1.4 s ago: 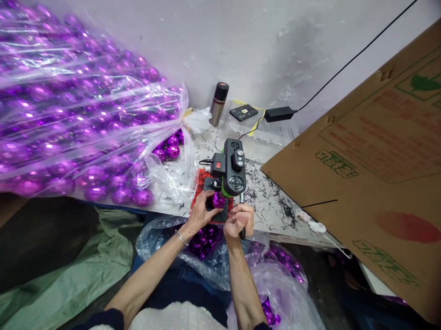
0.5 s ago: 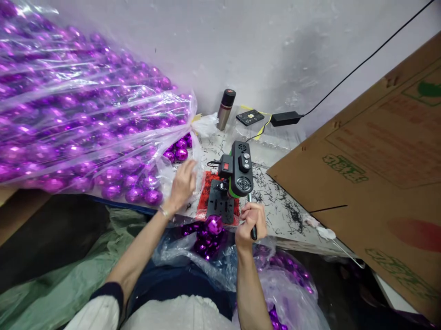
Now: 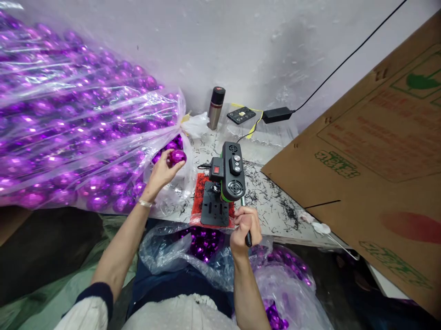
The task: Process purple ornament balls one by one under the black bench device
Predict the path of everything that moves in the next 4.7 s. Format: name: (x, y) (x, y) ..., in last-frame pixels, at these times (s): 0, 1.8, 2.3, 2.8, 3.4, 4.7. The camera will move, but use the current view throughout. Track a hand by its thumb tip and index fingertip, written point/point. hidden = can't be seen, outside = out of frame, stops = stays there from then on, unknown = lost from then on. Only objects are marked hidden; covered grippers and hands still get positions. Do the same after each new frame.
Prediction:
black press lever handle: (247, 236) (254, 223) stops
purple ornament ball: hidden hidden hidden (175, 155) (187, 171) (189, 216)
left hand: (184, 164)/(177, 153) (218, 241)/(215, 245) (161, 168)/(159, 168) (182, 162)/(177, 149) (179, 163)/(176, 159) (185, 208)/(196, 207)

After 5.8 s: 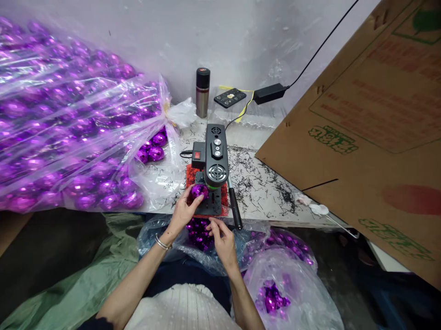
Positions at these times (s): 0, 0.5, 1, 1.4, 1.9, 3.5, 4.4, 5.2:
black press lever handle: (235, 209) (235, 209) (235, 215) (228, 221) (228, 220) (232, 221) (238, 215) (229, 221)
purple ornament ball: (199, 192) (208, 195) (212, 196) (213, 198) (213, 197) hidden hidden hidden
purple ornament ball: (156, 153) (156, 153) (156, 153) (156, 153) (156, 153) hidden (202, 190) (211, 196)
left hand: (204, 195)/(198, 186) (214, 201)/(207, 187) (215, 203)/(209, 188) stops
right hand: (213, 221)/(206, 221) (231, 226)/(224, 221) (223, 217)/(227, 200) (230, 210)/(220, 215) (230, 212)/(220, 216) (231, 202)/(222, 216) (233, 194)/(223, 207) (229, 209)/(218, 214)

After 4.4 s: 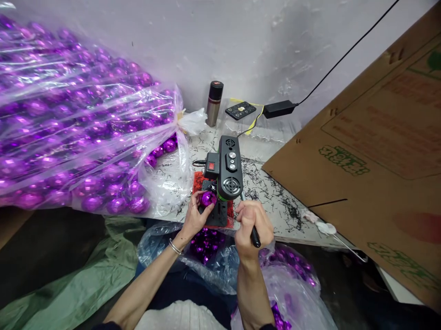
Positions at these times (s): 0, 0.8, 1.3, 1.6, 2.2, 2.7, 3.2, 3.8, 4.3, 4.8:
black press lever handle: (253, 232) (240, 237) (239, 235) (237, 233) (246, 235) (244, 235) (245, 235) (247, 233) (247, 235) (241, 236)
purple ornament ball: (208, 199) (216, 205) (217, 204) (217, 203) (211, 249) hidden hidden hidden hidden hidden
purple ornament ball: (170, 145) (170, 145) (170, 145) (170, 145) (170, 145) (171, 142) (167, 146) (208, 203) (216, 204) (217, 204)
left hand: (213, 203)/(204, 193) (219, 213)/(213, 198) (219, 213)/(213, 199) (219, 211)/(213, 197) (214, 263)/(214, 242) (173, 150)/(175, 140) (173, 147)/(169, 142) (211, 208)/(206, 194) (219, 210)/(214, 195) (219, 211)/(214, 196)
right hand: (246, 208)/(235, 221) (240, 223)/(227, 227) (239, 225)/(226, 226) (236, 223)/(225, 225) (242, 217)/(230, 226) (241, 217)/(229, 226) (242, 216)/(230, 226) (244, 214)/(232, 226) (243, 216)/(230, 226) (240, 223)/(226, 226)

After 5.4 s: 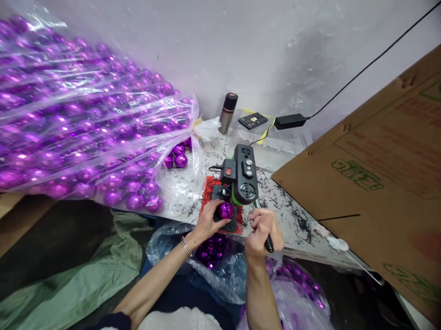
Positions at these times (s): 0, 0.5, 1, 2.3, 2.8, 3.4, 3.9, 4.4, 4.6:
black press lever handle: (267, 239) (258, 241) (265, 239) (254, 241) (251, 241) (251, 239) (267, 235) (256, 239) (256, 239)
purple ornament ball: (181, 160) (179, 160) (188, 166) (229, 208) (226, 207) (226, 210) (223, 230) hidden hidden
left hand: (229, 222)/(225, 205) (182, 165)/(187, 157) (189, 167)/(190, 163) (229, 217)/(224, 200) (230, 219)/(226, 200) (230, 217)/(226, 200) (225, 234)/(224, 216) (185, 144)/(182, 143) (190, 141)/(186, 142)
right hand: (262, 218)/(249, 229) (256, 221)/(243, 232) (262, 216)/(249, 230) (254, 225)/(240, 231) (253, 229)/(239, 231) (251, 229)/(238, 231) (263, 215)/(249, 228) (257, 222)/(242, 231) (256, 221)/(242, 231)

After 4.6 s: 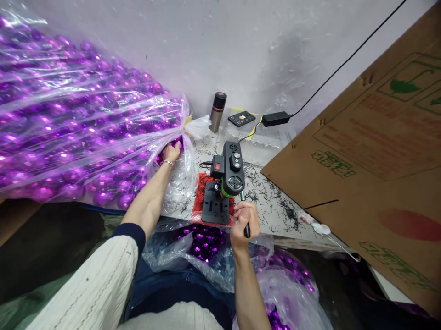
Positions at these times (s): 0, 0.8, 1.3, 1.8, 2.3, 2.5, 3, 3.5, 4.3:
black press lever handle: (246, 225) (258, 217) (257, 221) (248, 228) (243, 229) (243, 229) (238, 226) (249, 228) (253, 225)
purple ornament ball: (176, 144) (210, 199) (217, 202) (219, 202) (219, 202) (219, 203) (219, 202) (220, 224) hidden
left hand: (181, 139)/(178, 140) (212, 204)/(207, 191) (217, 210)/(217, 195) (224, 212)/(218, 195) (224, 213)/(218, 195) (223, 213)/(218, 195) (223, 212)/(219, 195) (216, 231)/(217, 208) (185, 165)/(187, 162)
right hand: (246, 209)/(234, 220) (253, 197)/(241, 211) (251, 200)/(239, 212) (246, 211)/(234, 218) (244, 217)/(231, 221) (243, 217)/(231, 221) (239, 218)/(229, 221) (248, 208)/(236, 219) (251, 206)/(238, 218)

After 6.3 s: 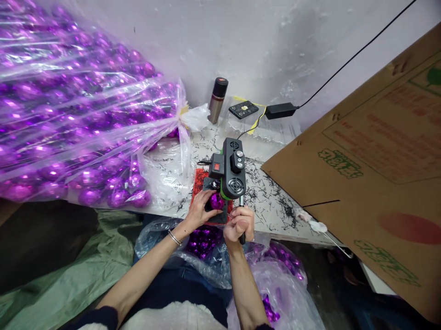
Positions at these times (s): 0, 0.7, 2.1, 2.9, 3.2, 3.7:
black press lever handle: (242, 232) (245, 231) (260, 228) stops
purple ornament ball: hidden hidden (190, 187) (200, 200) (197, 198) (203, 193)
left hand: (221, 210)/(216, 192) (222, 210)/(219, 191) (184, 183)/(190, 181) (198, 196)/(199, 195) (197, 195)/(199, 189) (204, 190)/(199, 185)
right hand: (245, 221)/(230, 225) (246, 216)/(234, 222) (257, 204)/(242, 219) stops

